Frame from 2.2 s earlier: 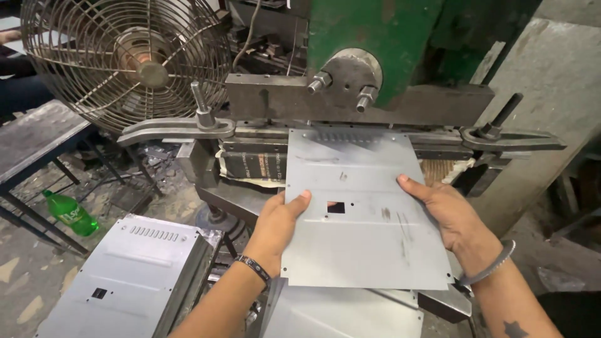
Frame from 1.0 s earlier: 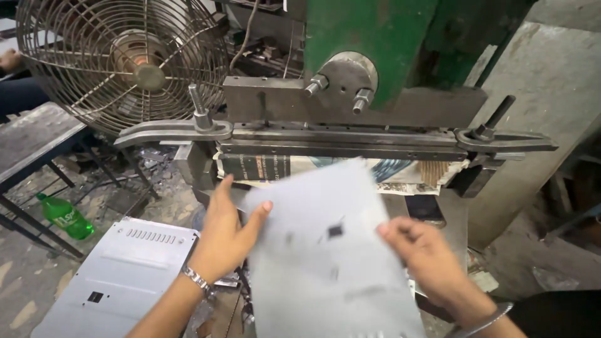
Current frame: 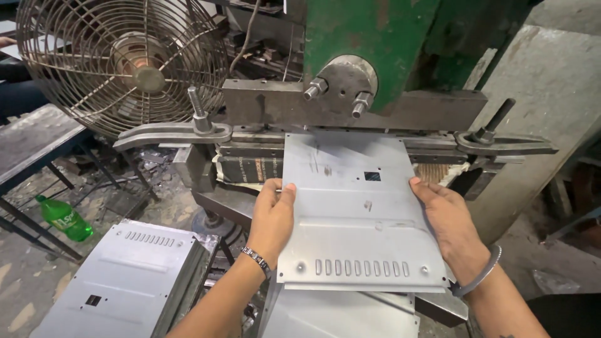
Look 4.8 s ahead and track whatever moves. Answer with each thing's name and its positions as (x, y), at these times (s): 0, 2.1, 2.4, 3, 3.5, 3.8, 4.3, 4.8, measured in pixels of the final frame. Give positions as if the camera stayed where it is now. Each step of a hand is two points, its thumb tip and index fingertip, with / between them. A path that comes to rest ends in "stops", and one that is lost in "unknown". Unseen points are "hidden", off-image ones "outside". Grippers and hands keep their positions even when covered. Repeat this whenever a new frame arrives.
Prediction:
grey vented metal panel: (355, 214) hidden hidden (340, 314) stops
grey vented metal panel: (120, 284) (335, 286) (345, 306) (357, 212) (357, 211) (358, 251) (312, 275) (354, 208)
left hand: (292, 186)/(294, 191) (200, 298)/(258, 299) (263, 305)/(267, 294) (298, 163)/(293, 175) (297, 164)/(298, 173) (311, 247)/(308, 236) (301, 238)/(302, 196) (296, 186)/(292, 185)

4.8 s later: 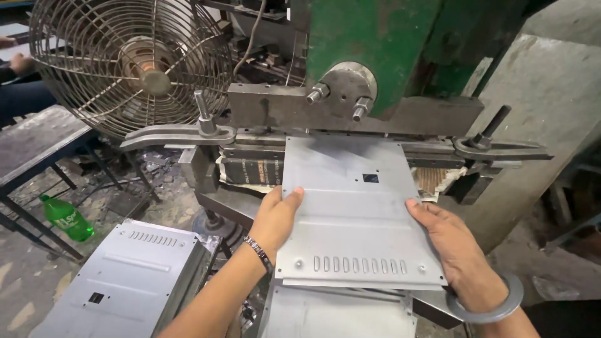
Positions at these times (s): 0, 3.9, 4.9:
grey vented metal panel: (355, 211) (338, 321) (338, 321)
grey vented metal panel: (122, 282) (124, 285) (357, 215)
left hand: (298, 189)/(294, 188) (73, 323)/(71, 307) (311, 200)/(313, 197)
right hand: (410, 205)/(399, 213) (361, 297)/(351, 299) (410, 212)/(398, 217)

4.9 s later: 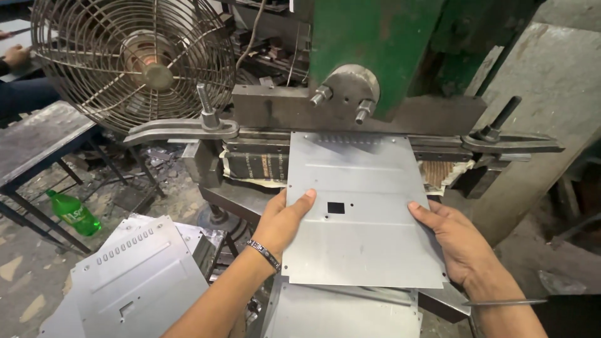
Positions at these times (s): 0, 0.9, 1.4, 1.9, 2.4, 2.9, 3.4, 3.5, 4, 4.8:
grey vented metal panel: (359, 208) (323, 258) (353, 213) (358, 211) (360, 213) (326, 326) stops
grey vented metal panel: (141, 289) (141, 289) (141, 289) (141, 289) (141, 289) (152, 284) (113, 287) (188, 260) (357, 214) (363, 214)
left hand: (313, 194)/(315, 190) (301, 197)/(280, 143) (305, 183)/(299, 199) (308, 183)/(306, 188) (308, 195)/(306, 190) (159, 285)/(127, 279) outside/(85, 316) (128, 313)/(138, 285) (311, 208)/(321, 218) (310, 210)/(321, 220)
right hand: (413, 205)/(401, 210) (362, 226)/(357, 229) (406, 191)/(397, 202) (407, 190)/(399, 199) (419, 204)/(406, 204) (474, 250)/(462, 256) (407, 262)/(388, 267) (377, 274)/(348, 276) (429, 213)/(417, 225) (425, 219)/(410, 227)

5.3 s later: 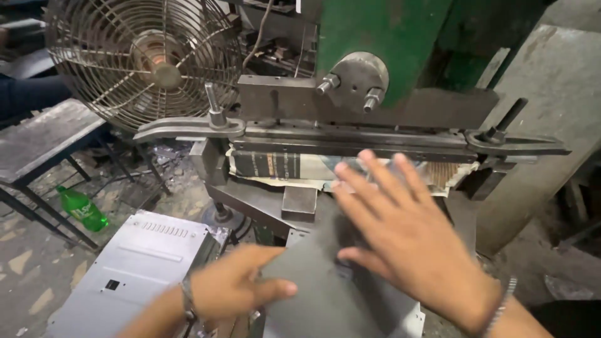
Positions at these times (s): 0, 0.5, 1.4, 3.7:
grey vented metal panel: (333, 291) (362, 218) (368, 213) (343, 311)
left hand: (294, 291)/(309, 268) (290, 192)/(290, 200) (310, 191)/(313, 201) (285, 291)/(281, 276)
right hand: (333, 249)/(339, 183) (419, 193)/(405, 203) (414, 186)/(405, 193) unknown

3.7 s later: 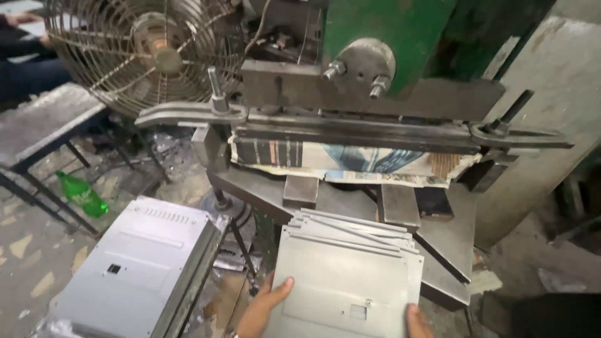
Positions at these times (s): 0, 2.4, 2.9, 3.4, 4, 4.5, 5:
grey vented metal panel: (136, 263) (136, 268) hidden hidden (373, 188) stops
stack of bent metal panels: (347, 286) hidden hidden (346, 301) stops
left hand: (288, 279)/(284, 264) (87, 307)/(59, 312) unknown

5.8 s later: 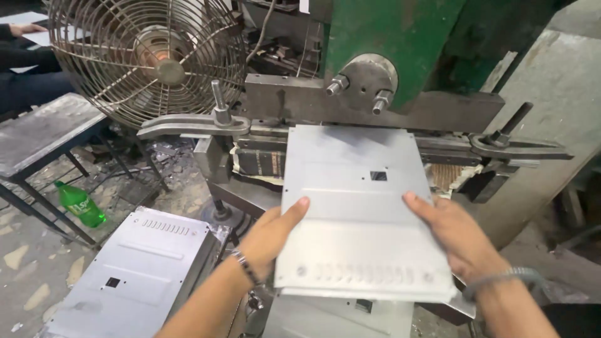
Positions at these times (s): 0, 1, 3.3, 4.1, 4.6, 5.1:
grey vented metal panel: (359, 211) (376, 208) (349, 302) (349, 302) (349, 302) hidden
grey vented metal panel: (136, 270) (136, 270) hidden (364, 203) (367, 199) (359, 224)
left hand: (306, 201)/(298, 205) (322, 187)/(328, 197) unknown
right hand: (406, 197)/(395, 206) (419, 190)/(410, 196) (364, 303)/(362, 306) (420, 217)/(406, 219) (420, 217)/(405, 220) (411, 212)/(439, 172)

